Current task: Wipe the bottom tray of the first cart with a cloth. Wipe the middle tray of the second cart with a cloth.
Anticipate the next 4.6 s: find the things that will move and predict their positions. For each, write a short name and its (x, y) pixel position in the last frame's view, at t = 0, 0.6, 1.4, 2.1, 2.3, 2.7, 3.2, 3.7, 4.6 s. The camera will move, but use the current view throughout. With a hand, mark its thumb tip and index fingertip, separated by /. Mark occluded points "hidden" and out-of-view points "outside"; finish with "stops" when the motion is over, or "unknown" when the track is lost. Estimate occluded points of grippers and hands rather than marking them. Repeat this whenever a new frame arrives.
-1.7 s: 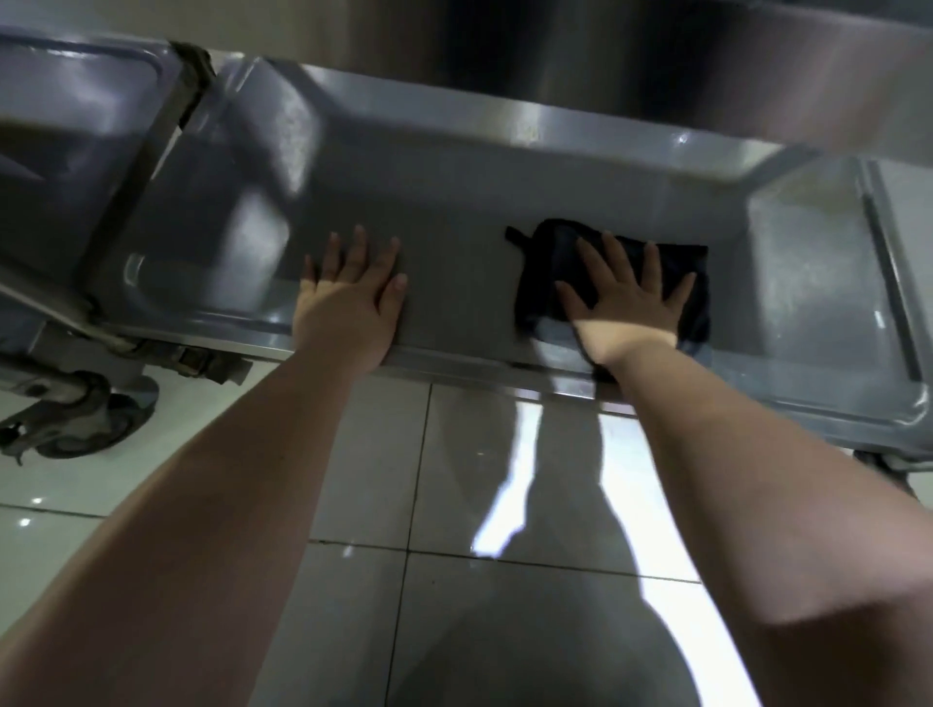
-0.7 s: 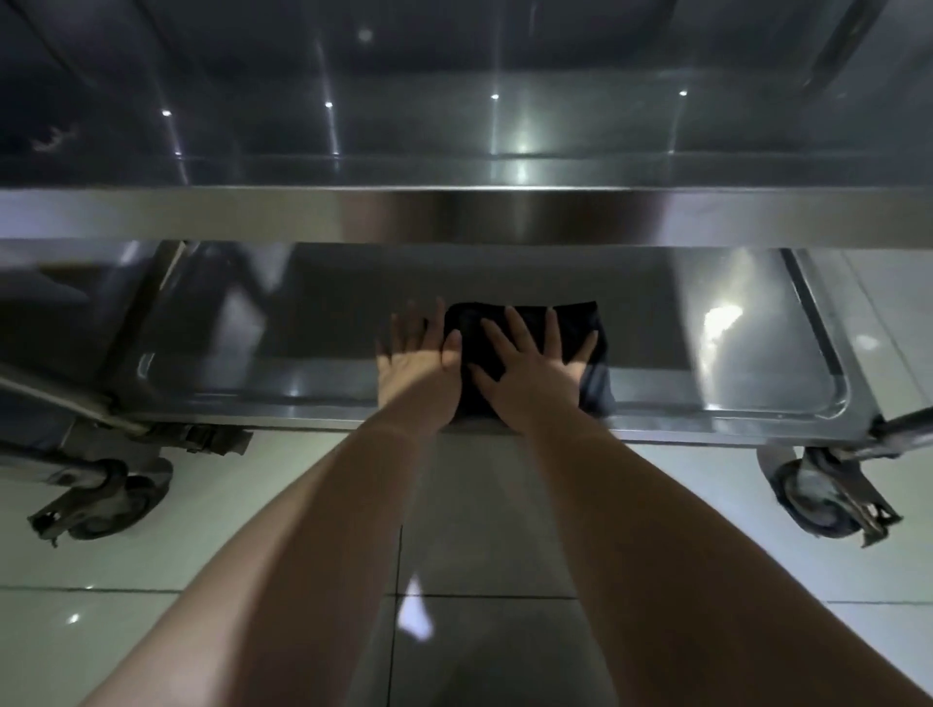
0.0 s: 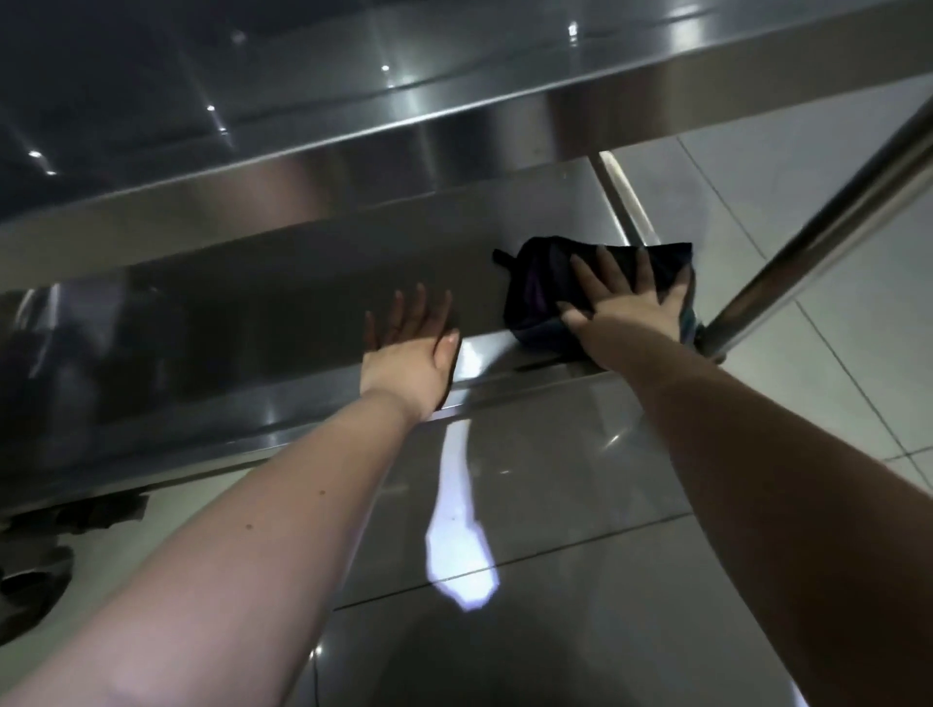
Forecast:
dark folded cleaning cloth: (601, 297) (573, 237) (577, 232) (516, 337) (472, 348) (472, 347) (408, 392) hidden hidden
left hand: (449, 331)/(444, 287) (460, 326)/(452, 283) (442, 323)/(427, 278) (418, 334)/(417, 290) (427, 412)/(422, 354) (451, 418)/(434, 359) (351, 364)/(350, 360) unknown
right hand: (561, 306)/(576, 258) (532, 245)/(544, 201) (537, 239)/(553, 198) (479, 353)/(489, 301) (431, 377)/(439, 310) (542, 373)/(488, 351) (420, 380)/(437, 351) unknown

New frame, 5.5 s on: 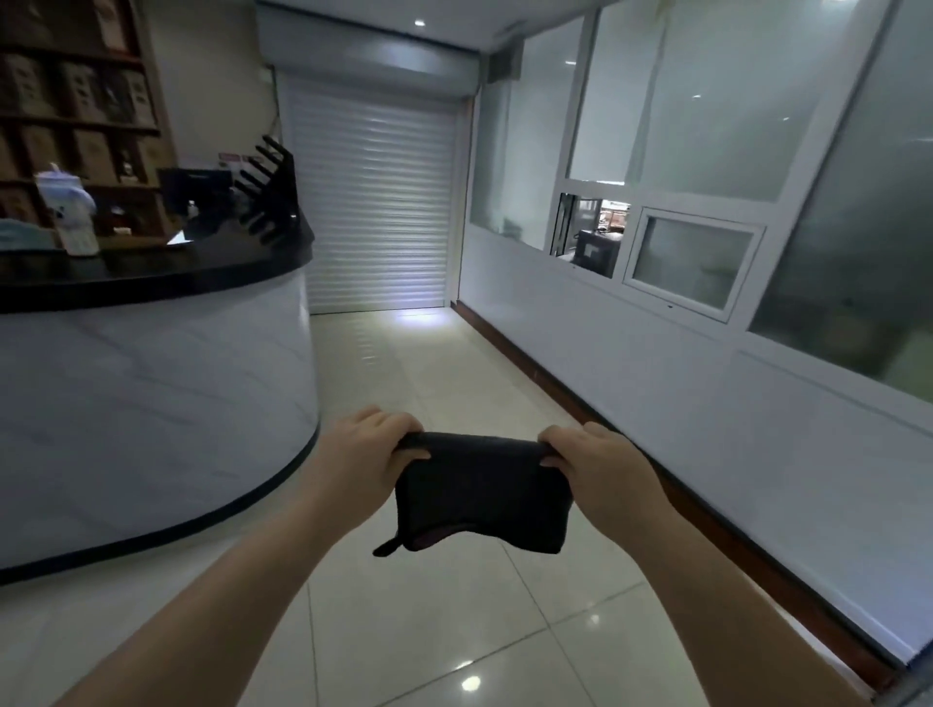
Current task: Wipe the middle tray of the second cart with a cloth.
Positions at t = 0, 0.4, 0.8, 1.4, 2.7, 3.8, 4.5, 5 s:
dark folded cleaning cloth: (481, 488) (409, 372) (279, 365) (78, 287) outside outside outside outside
left hand: (420, 446)/(413, 446) (359, 357)/(351, 360) (229, 356)/(222, 359) (17, 274)/(14, 272) outside outside outside outside
right hand: (550, 452)/(549, 454) (442, 335)/(440, 344) (304, 342)/(305, 340) (103, 262)/(99, 266) outside outside outside outside

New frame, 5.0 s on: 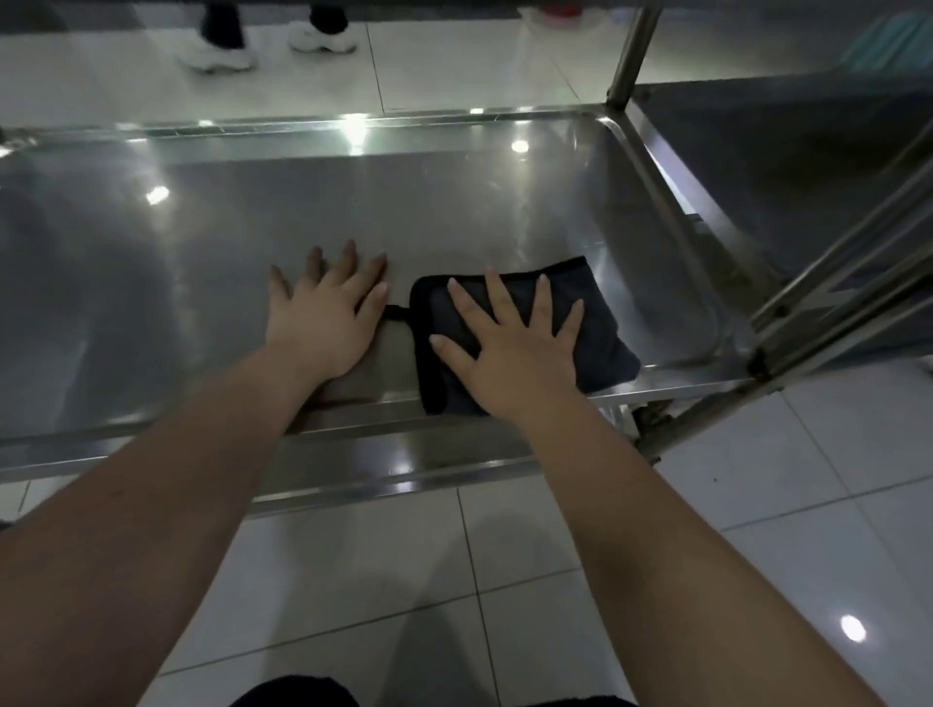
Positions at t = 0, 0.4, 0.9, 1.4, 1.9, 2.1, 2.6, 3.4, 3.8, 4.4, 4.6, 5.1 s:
dark folded cleaning cloth: (518, 337) (628, 294) (502, 318) (651, 319) (646, 283) (619, 289) (631, 295) (315, 340) (223, 339) (3, 355) outside (75, 364)
left hand: (380, 284)/(379, 251) (399, 267)/(394, 233) (389, 277)/(385, 242) (389, 284)/(382, 248) (394, 259)/(385, 226) (387, 259)/(383, 226) (365, 265)/(366, 230) (306, 290)/(303, 246) (301, 316)/(272, 267) (111, 332)/(77, 277) (24, 335)/outside (169, 344)/(139, 281)
right hand: (433, 336)/(453, 278) (561, 284)/(577, 239) (421, 320)/(445, 266) (591, 314)/(606, 262) (588, 281)/(600, 234) (542, 275)/(566, 231) (556, 288)/(586, 243) (381, 294)/(397, 250) (397, 311)/(412, 275) (248, 319)/(276, 267) (218, 339)/(258, 273) (220, 337)/(255, 278)

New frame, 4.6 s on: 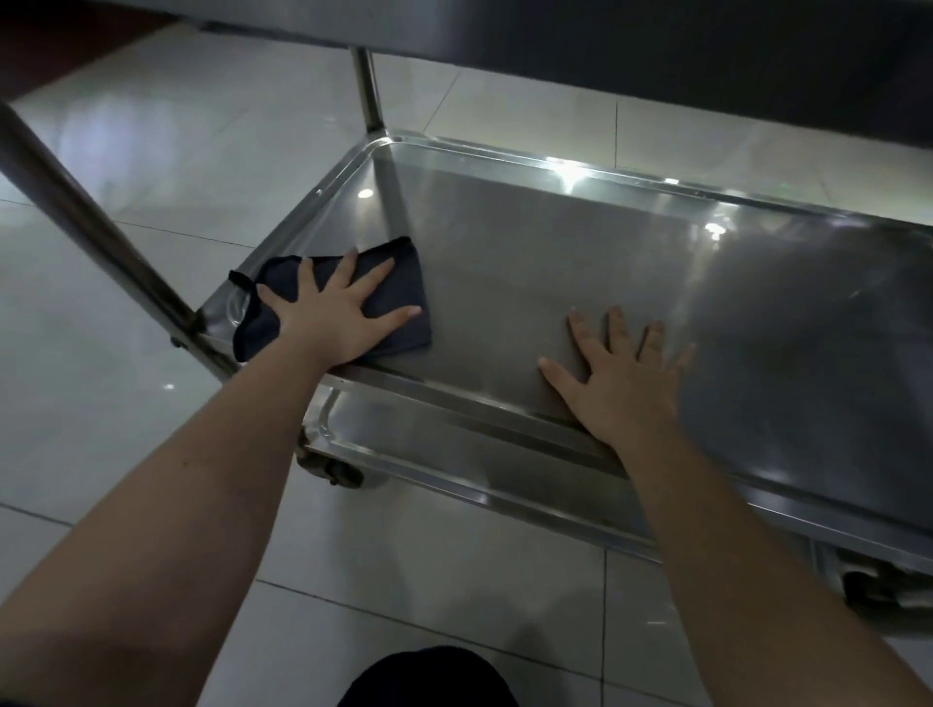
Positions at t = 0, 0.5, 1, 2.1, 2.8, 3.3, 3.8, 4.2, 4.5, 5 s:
dark folded cleaning cloth: (335, 303) (434, 339) (293, 300) (526, 366) (656, 625) (670, 664) (747, 531) (734, 553) (747, 480) (661, 476)
left hand: (416, 306)/(388, 258) (516, 350)/(495, 288) (378, 304)/(352, 255) (461, 389)/(489, 373) (619, 592)/(634, 565) (628, 623)/(644, 620) (702, 547)/(718, 531) (601, 457)/(597, 426) (598, 458)/(597, 428) (595, 453)/(593, 421)
right hand: (544, 358)/(577, 308) (542, 355)/(571, 311) (462, 343)/(473, 294) (534, 447)/(552, 394) (725, 621)/(704, 603) (720, 678)/(706, 667) (798, 589)/(787, 559) (694, 529)/(714, 496) (696, 455)/(721, 430) (618, 468)/(630, 432)

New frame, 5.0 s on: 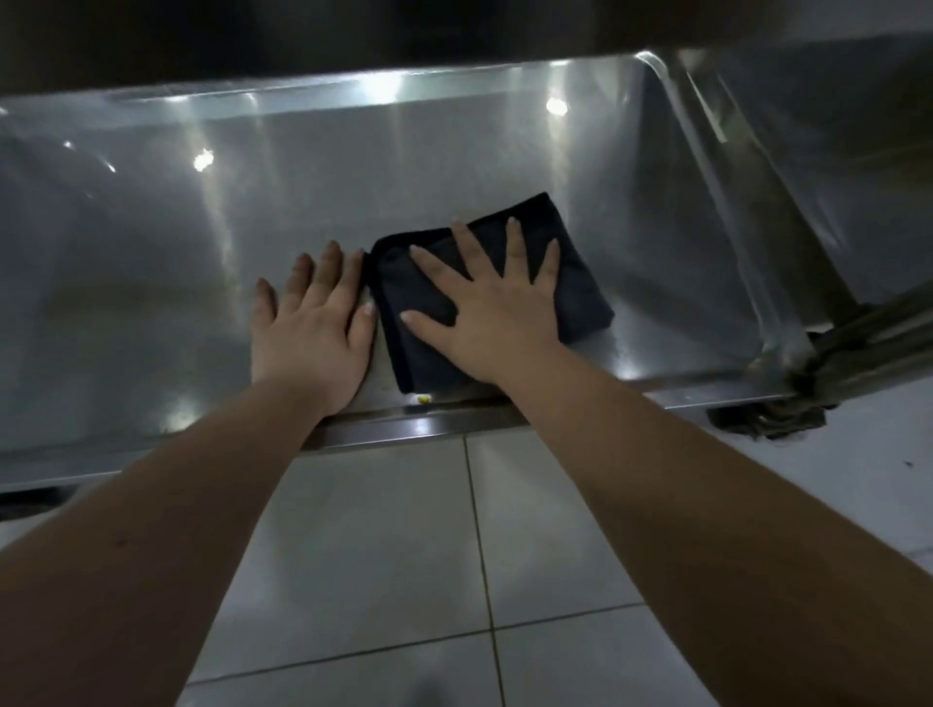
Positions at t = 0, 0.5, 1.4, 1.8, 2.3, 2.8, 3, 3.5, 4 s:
dark folded cleaning cloth: (487, 297) (691, 267) (705, 310) (577, 344) (672, 318) (426, 355) (390, 367) (325, 333) (244, 343)
left hand: (365, 301)/(353, 249) (366, 299)/(355, 247) (369, 303)/(364, 253) (367, 304)/(360, 255) (367, 306)/(359, 256) (320, 274)/(328, 246) (328, 270)/(336, 217) (396, 325)/(371, 262) (339, 353)/(307, 266)
right hand: (404, 311)/(420, 243) (610, 267)/(633, 209) (626, 311)/(657, 245) (483, 346)/(516, 273) (584, 305)/(623, 245) (323, 376)/(355, 296) (397, 313)/(423, 232) (460, 350)/(489, 286) (372, 323)/(393, 278)

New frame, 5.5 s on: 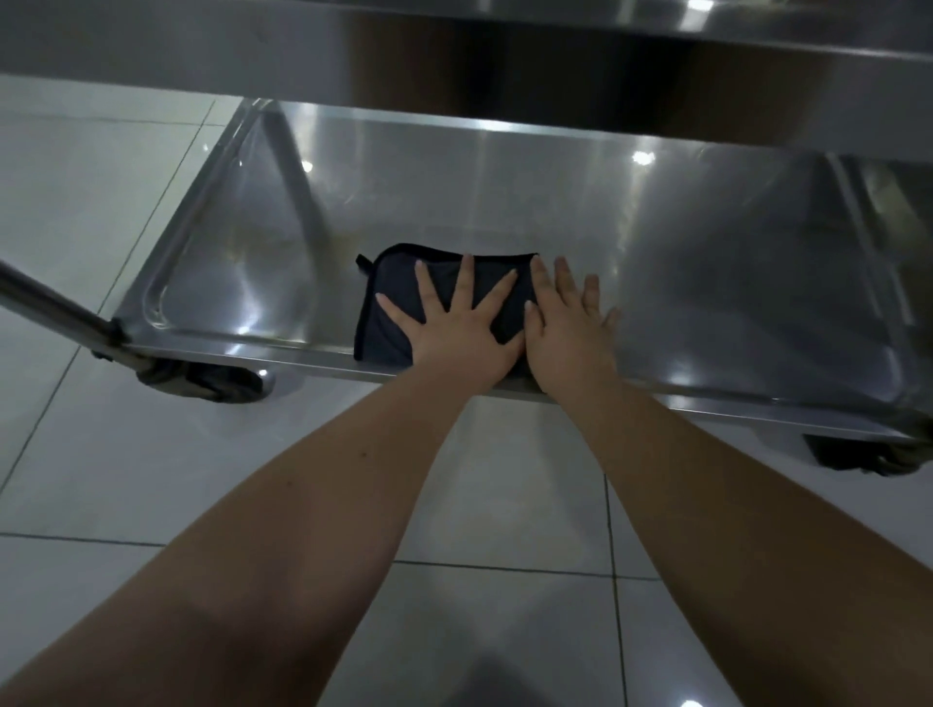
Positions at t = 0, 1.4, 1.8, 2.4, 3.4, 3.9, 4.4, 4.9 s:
dark folded cleaning cloth: (449, 311) (350, 285) (322, 273) (248, 269) (209, 293) (211, 285) (248, 302) (457, 325)
left hand: (530, 325)/(508, 267) (415, 272)/(405, 228) (394, 269)/(376, 222) (322, 261)/(308, 218) (291, 289)/(274, 238) (287, 289)/(273, 237) (335, 306)/(314, 250) (551, 335)/(523, 276)
right hand: (527, 301)/(538, 258) (444, 309)/(454, 265) (432, 312)/(450, 266) (395, 322)/(403, 272) (385, 322)/(397, 273) (388, 323)/(400, 274) (413, 312)/(416, 276) (588, 320)/(586, 285)

